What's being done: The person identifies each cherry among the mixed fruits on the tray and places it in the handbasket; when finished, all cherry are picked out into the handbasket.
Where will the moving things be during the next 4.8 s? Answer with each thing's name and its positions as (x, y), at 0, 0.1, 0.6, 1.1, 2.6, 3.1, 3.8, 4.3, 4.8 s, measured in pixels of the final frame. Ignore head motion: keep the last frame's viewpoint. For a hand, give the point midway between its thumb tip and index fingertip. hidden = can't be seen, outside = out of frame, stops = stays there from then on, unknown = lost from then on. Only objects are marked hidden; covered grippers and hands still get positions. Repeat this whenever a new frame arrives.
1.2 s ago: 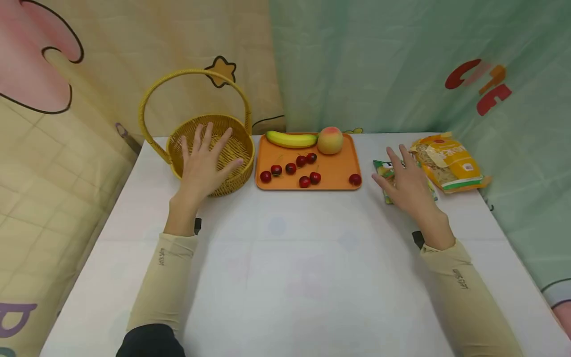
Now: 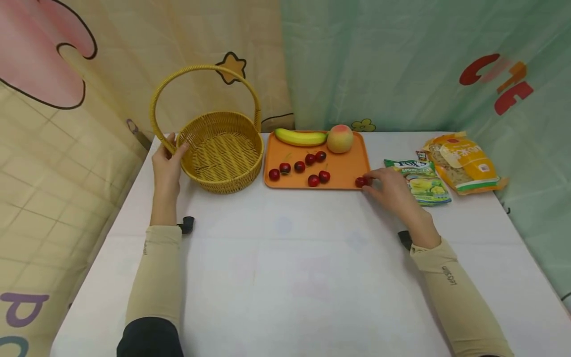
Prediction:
red cherry: (360, 181) (360, 181) (358, 183) (358, 182) (240, 161) (233, 171) stops
right hand: (364, 183) (363, 183) (357, 183) (356, 182) (242, 146) (286, 152) (327, 162) (319, 174) (322, 171)

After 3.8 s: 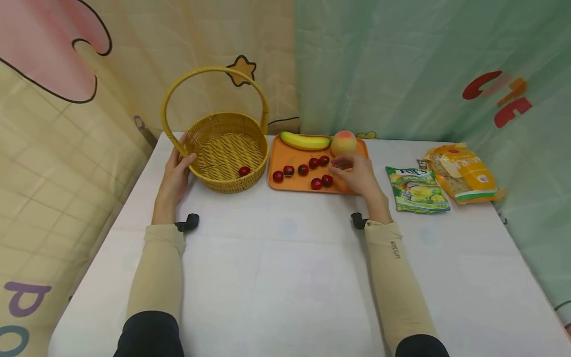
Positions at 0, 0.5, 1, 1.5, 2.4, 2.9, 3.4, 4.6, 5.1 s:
red cherry: (327, 180) (325, 181) (328, 177) (331, 165) (294, 147) (249, 118) (253, 154) stops
right hand: (330, 166) (323, 177) (325, 175) (328, 164) (289, 146) (245, 117) (246, 134) (293, 170) (300, 172)

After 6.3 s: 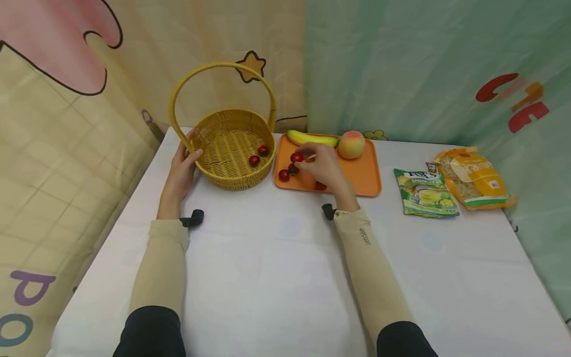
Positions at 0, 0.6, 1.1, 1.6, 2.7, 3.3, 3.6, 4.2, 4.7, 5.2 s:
red cherry: (297, 158) (253, 136) (215, 172) stops
red cherry: (293, 170) (293, 170) (293, 170) (292, 167) (272, 150) (244, 162) stops
red cherry: (284, 176) (284, 176) (284, 176) (284, 176) (284, 176) (284, 176) (284, 176) (279, 175) (288, 156) (270, 149)
right hand: (293, 157) (250, 131) (280, 146) (287, 162) (266, 150) (280, 147) (281, 159) (277, 175) (284, 157) (263, 149)

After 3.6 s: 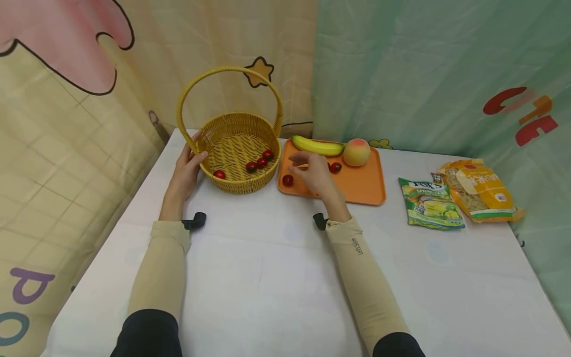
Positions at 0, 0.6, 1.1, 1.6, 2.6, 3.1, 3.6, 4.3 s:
red cherry: (287, 180) (284, 180) (293, 161) (275, 153) (263, 168) stops
red cherry: (335, 168) (335, 168) (335, 168) (335, 168) (333, 169) (332, 169) (330, 169) (286, 155)
right hand: (286, 163) (281, 180) (289, 162) (269, 153) (313, 143) (329, 162) (328, 161) (281, 153)

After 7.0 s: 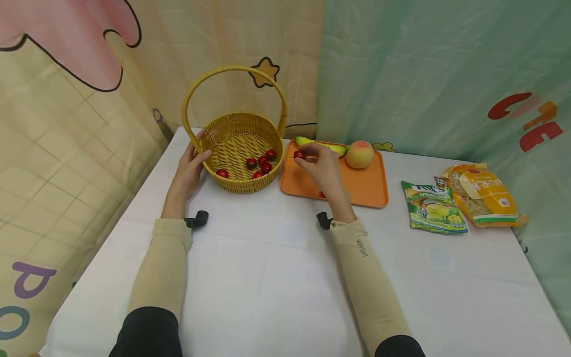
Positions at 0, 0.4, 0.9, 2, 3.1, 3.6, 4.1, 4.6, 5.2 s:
red cherry: (299, 155) (280, 154) (263, 156) (258, 152) stops
red cherry: (327, 193) (327, 193) (327, 193) (327, 193) (327, 192) (326, 190) (323, 180) (293, 147) (249, 129)
right hand: (295, 154) (275, 153) (260, 155) (304, 142) (326, 187) (323, 190) (320, 178) (290, 147) (247, 127)

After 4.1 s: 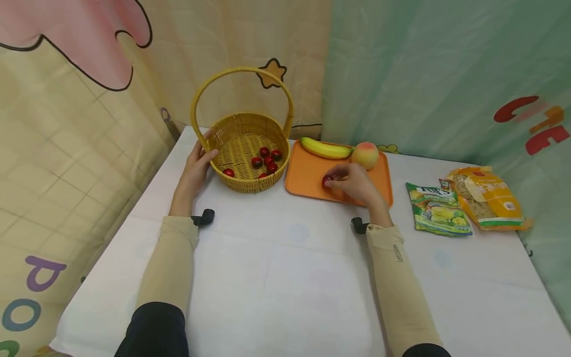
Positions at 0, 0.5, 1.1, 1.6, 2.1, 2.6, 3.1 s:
red cherry: (328, 180) (299, 148) (256, 129) (251, 172) stops
right hand: (325, 178) (296, 148) (254, 127) (293, 142) (342, 171) (364, 195) (381, 193)

